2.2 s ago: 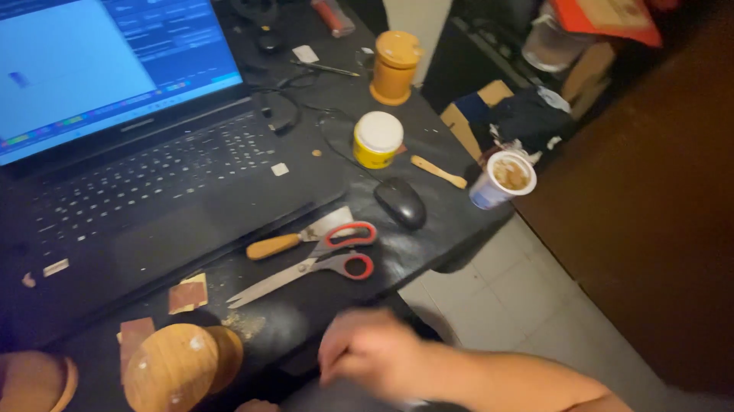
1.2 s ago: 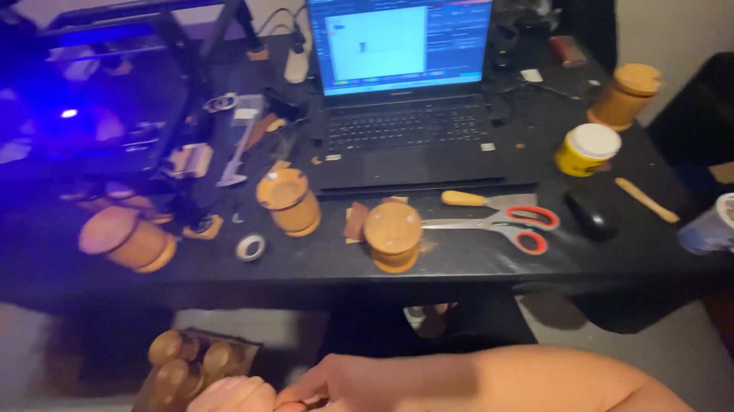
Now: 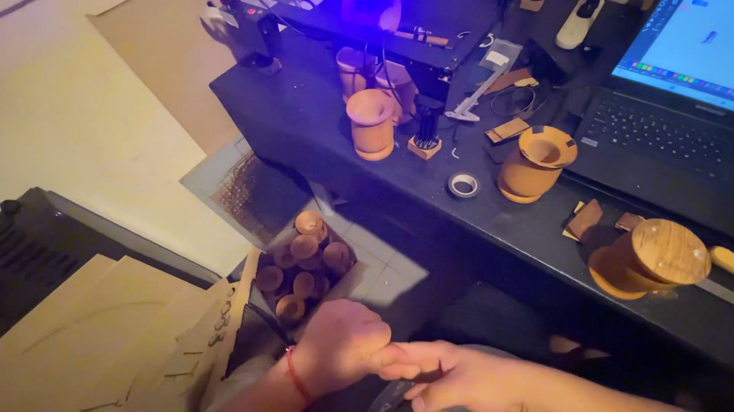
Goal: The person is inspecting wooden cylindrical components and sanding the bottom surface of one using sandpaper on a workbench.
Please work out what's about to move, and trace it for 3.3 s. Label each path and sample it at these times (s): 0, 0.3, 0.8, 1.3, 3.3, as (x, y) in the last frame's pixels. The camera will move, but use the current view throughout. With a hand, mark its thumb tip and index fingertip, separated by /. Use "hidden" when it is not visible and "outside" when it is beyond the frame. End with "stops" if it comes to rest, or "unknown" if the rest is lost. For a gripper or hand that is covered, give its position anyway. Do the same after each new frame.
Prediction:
left hand: (403, 356)/(369, 350) (410, 361)/(396, 363) (395, 362)/(384, 359) (407, 340)/(380, 346) (392, 256)/(405, 241)
right hand: (418, 410)/(373, 375) (414, 370)/(387, 362) (415, 379)/(388, 358) (409, 401)/(365, 361) (436, 386)/(397, 326)

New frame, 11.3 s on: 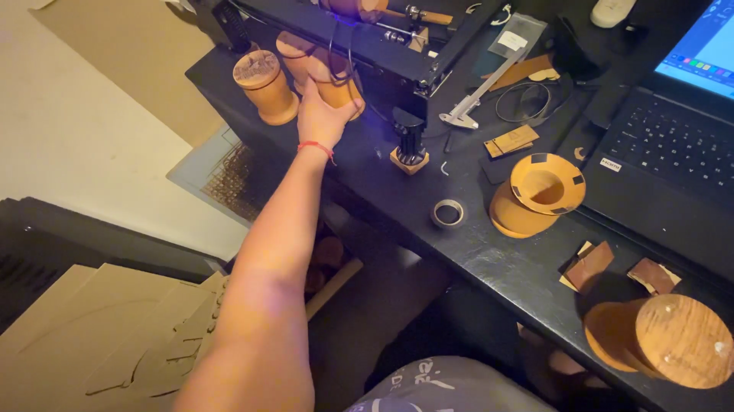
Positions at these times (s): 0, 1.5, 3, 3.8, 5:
upside-down wooden cup with three small feet: (663, 340) (663, 340) (652, 332) (377, 326) (337, 343)
larger sandpaper piece: (586, 265) (586, 265) (586, 265) (586, 265) (642, 304)
wooden cup with black tape on its rim: (537, 196) (524, 188) (493, 190) stops
left hand: (362, 103)/(319, 76) (561, 248)/(515, 156) outside/(694, 300) (400, 376)/(382, 296) (349, 394)/(332, 316)

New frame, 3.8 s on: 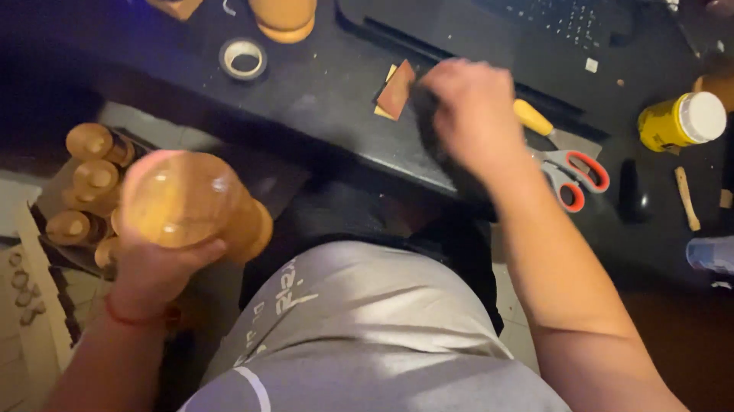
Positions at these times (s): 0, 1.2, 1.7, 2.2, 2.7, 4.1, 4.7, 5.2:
upside-down wooden cup with three small feet: (193, 206) (152, 244) (178, 251) (254, 259) (269, 265) (261, 281) (276, 293) (277, 283)
larger sandpaper piece: (395, 90) (428, 91) (386, 197) (305, 249) (307, 242) (276, 269) (279, 258) (278, 257)
left hand: (226, 241)/(167, 159) (174, 283)/(111, 207) (202, 305)/(144, 217) (254, 329)/(210, 230) (267, 327)/(237, 242) (256, 341)/(224, 261) (268, 350)/(233, 270) (273, 344)/(238, 269)
right hand: (443, 108)/(424, 85) (397, 118)/(399, 93) (364, 222)/(381, 206) (301, 264)/(265, 273) (301, 279)/(276, 284) (266, 325)/(254, 313) (263, 310)/(258, 298) (279, 312)/(267, 302)

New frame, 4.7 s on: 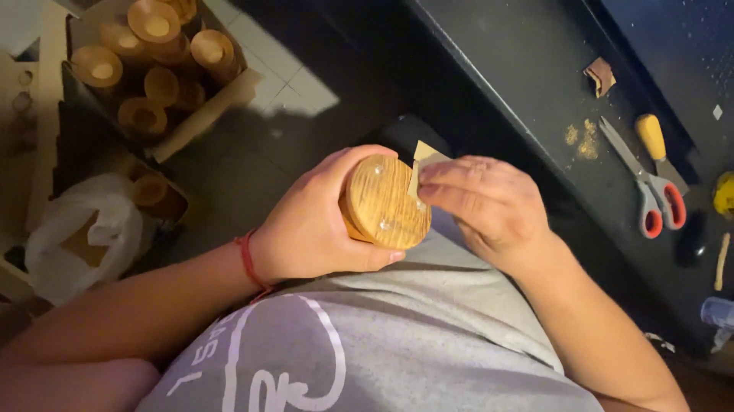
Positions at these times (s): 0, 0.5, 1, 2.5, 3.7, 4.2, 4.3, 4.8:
larger sandpaper piece: (424, 166) (418, 166) (409, 211) (405, 188) (452, 162) (447, 174) (466, 174) (438, 190)
left hand: (397, 251)/(393, 157) (397, 248)/(392, 160) (395, 244)/(390, 156) (404, 241)/(396, 159) (400, 242)/(390, 157) (399, 247)/(390, 157) (398, 252)/(395, 160) (395, 265)/(399, 168)
right hand: (446, 205)/(423, 193) (458, 213)/(421, 202) (442, 241)/(411, 233) (434, 236)/(402, 232) (475, 180)/(457, 175) (468, 210)/(454, 207) (486, 195)/(481, 191) (454, 229)/(430, 220)

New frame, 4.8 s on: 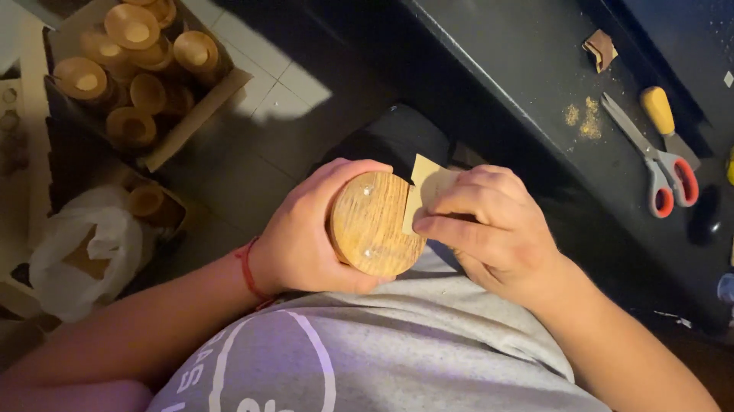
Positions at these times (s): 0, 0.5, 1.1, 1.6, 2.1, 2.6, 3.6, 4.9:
upside-down wooden cup with three small feet: (376, 223) (380, 227) (384, 230) (383, 221) (389, 228) (399, 229) (397, 220) (409, 233)
larger sandpaper piece: (425, 192) (425, 197) (452, 202) (467, 196) (465, 198) (440, 213) (424, 209) (404, 173)
left hand: (387, 273)/(383, 171) (387, 273)/(387, 176) (389, 277)/(395, 179) (388, 272)/(398, 180) (392, 282)/(406, 180) (401, 280)/(421, 182) (401, 276)/(416, 178) (418, 275)/(422, 216)
right hand: (444, 234)/(419, 225) (432, 234)/(415, 223) (479, 231)/(468, 221) (515, 186)/(505, 172) (487, 181)/(504, 157) (442, 209)/(453, 195) (449, 244)/(433, 222) (429, 224)/(402, 200)

